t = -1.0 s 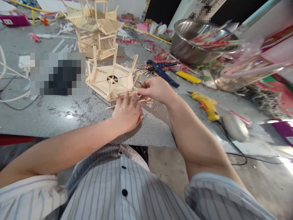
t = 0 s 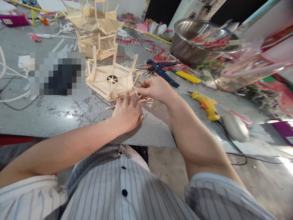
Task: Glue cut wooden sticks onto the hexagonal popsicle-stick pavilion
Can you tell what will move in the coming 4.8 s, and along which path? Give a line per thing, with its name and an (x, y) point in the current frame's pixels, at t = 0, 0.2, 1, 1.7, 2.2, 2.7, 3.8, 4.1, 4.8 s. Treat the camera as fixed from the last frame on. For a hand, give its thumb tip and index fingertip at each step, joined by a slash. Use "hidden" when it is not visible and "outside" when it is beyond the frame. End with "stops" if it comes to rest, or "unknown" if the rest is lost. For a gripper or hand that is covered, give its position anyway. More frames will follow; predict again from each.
left hand: (140, 115)/(138, 103) (140, 115)/(138, 103) (140, 114)/(138, 103) (141, 115)/(137, 103) (141, 115)/(137, 103) (141, 115)/(137, 103) (140, 115)/(137, 105) (143, 115)/(141, 106) (147, 131)/(141, 132)
right hand: (138, 92)/(141, 94) (138, 92)/(141, 95) (139, 92)/(141, 95) (139, 92)/(140, 95) (139, 92)/(140, 95) (138, 92)/(140, 95) (138, 91)/(141, 94) (142, 85)/(145, 89) (149, 97)/(146, 97)

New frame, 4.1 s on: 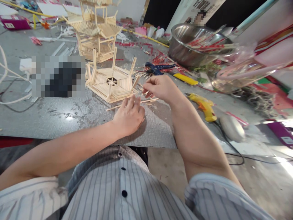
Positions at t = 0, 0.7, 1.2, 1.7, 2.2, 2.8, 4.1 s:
short cut wooden stick: (115, 108) (115, 108) (118, 105) (118, 105) (120, 108) (122, 101) (121, 99)
left hand: (142, 116)/(140, 107) (146, 132)/(141, 133) (111, 112)/(113, 112) (111, 112)/(108, 113) (117, 94)/(120, 96) (111, 94)/(114, 99) (110, 94)/(113, 98)
right hand: (141, 87)/(144, 91) (148, 99)/(145, 99) (144, 98)/(144, 101) (134, 102)/(132, 103) (123, 107)/(121, 106) (135, 103)/(127, 100) (136, 100)/(127, 97)

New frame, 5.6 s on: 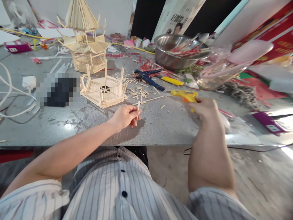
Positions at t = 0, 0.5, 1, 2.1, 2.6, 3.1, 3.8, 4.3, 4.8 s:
yellow hot glue gun: (187, 97) (168, 81) (166, 91) stops
short cut wooden stick: (137, 113) (134, 109) (132, 104) stops
left hand: (139, 112)/(141, 116) (136, 108)/(136, 113) (134, 106)/(132, 113) (133, 108)/(133, 110) (133, 108)/(132, 110) (133, 108)/(132, 110) (133, 106)/(131, 113) (133, 106)/(135, 111) (133, 107)/(131, 112)
right hand: (186, 105)/(187, 103) (166, 88)/(161, 87) (156, 102)/(158, 100) (154, 103)/(162, 101) stops

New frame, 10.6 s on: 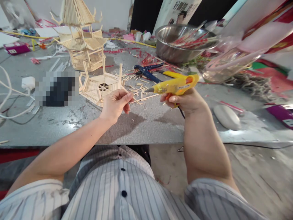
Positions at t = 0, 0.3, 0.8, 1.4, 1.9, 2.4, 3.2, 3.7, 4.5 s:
yellow hot glue gun: (177, 86) (177, 90) (176, 100) (172, 100) (173, 100) (171, 100) stops
short cut wooden stick: (130, 96) (134, 105) stops
left hand: (132, 94)/(130, 100) (136, 100)/(133, 106) (134, 103)/(133, 108) (133, 103)/(133, 107) (133, 102)/(133, 107) (134, 103)/(134, 107) (134, 103)/(137, 105) (134, 102)/(135, 105) (136, 101)/(132, 107)
right hand: (170, 100)/(167, 96) (172, 103)/(168, 100) (172, 114)/(168, 108) (166, 115)/(167, 108) (168, 113)/(169, 107) (166, 114)/(169, 108) (164, 114)/(168, 107) stops

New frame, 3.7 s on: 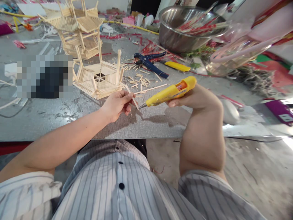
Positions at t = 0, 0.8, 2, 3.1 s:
right hand: (165, 108)/(169, 101) (164, 109)/(167, 100) (163, 111)/(160, 102) (163, 108)/(168, 101)

